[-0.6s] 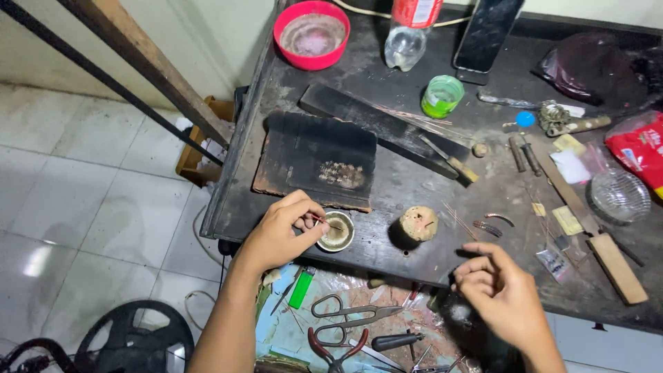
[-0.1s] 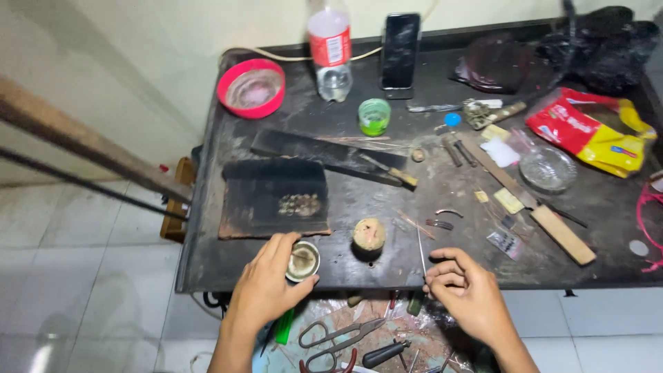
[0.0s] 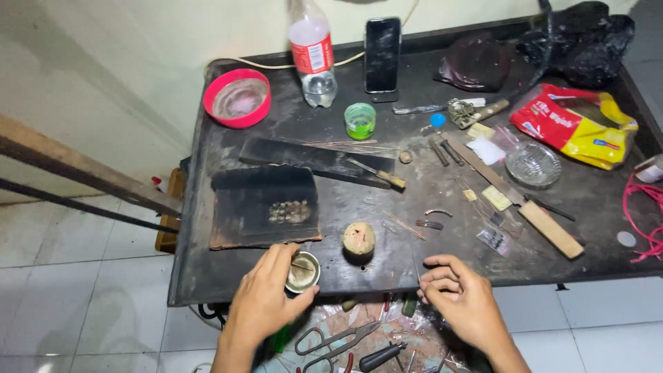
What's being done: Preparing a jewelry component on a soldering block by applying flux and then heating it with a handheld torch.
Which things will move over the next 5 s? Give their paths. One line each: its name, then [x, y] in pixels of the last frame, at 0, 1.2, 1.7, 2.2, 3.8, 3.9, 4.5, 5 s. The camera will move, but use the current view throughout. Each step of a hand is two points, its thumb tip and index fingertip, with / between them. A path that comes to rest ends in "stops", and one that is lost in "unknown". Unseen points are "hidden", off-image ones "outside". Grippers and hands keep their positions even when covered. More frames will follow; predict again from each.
small round metal flux cup: [301, 273] [342, 275] stops
thin red-handled flux brush: [300, 266] [338, 266] stops
thin silver metal rod: [416, 267] [481, 244] hidden hidden hidden hidden hidden hidden
handheld gas torch: hidden hidden hidden hidden [149, 363] [156, 367] [372, 303] [371, 289]
light blue tool drawer: [363, 340] [363, 340] [363, 340] [362, 321] [367, 324] stops
right hand: [426, 287]/[425, 267] [482, 265]/[491, 254] [477, 301]/[484, 285] unknown

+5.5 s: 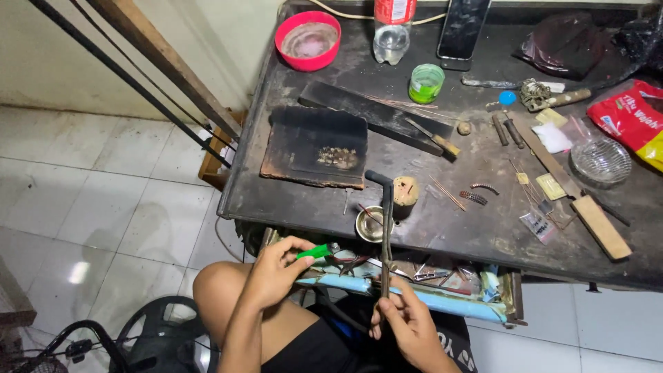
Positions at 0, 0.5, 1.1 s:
handheld gas torch: [386, 247] [367, 250] [354, 247]
green lighter: [316, 252] [333, 211] [316, 232]
left hand: [311, 255]/[312, 251] [326, 182]/[339, 220] [330, 218]/[317, 236]
right hand: [381, 299]/[377, 273] [361, 307]/[375, 264] [343, 303]/[358, 257]

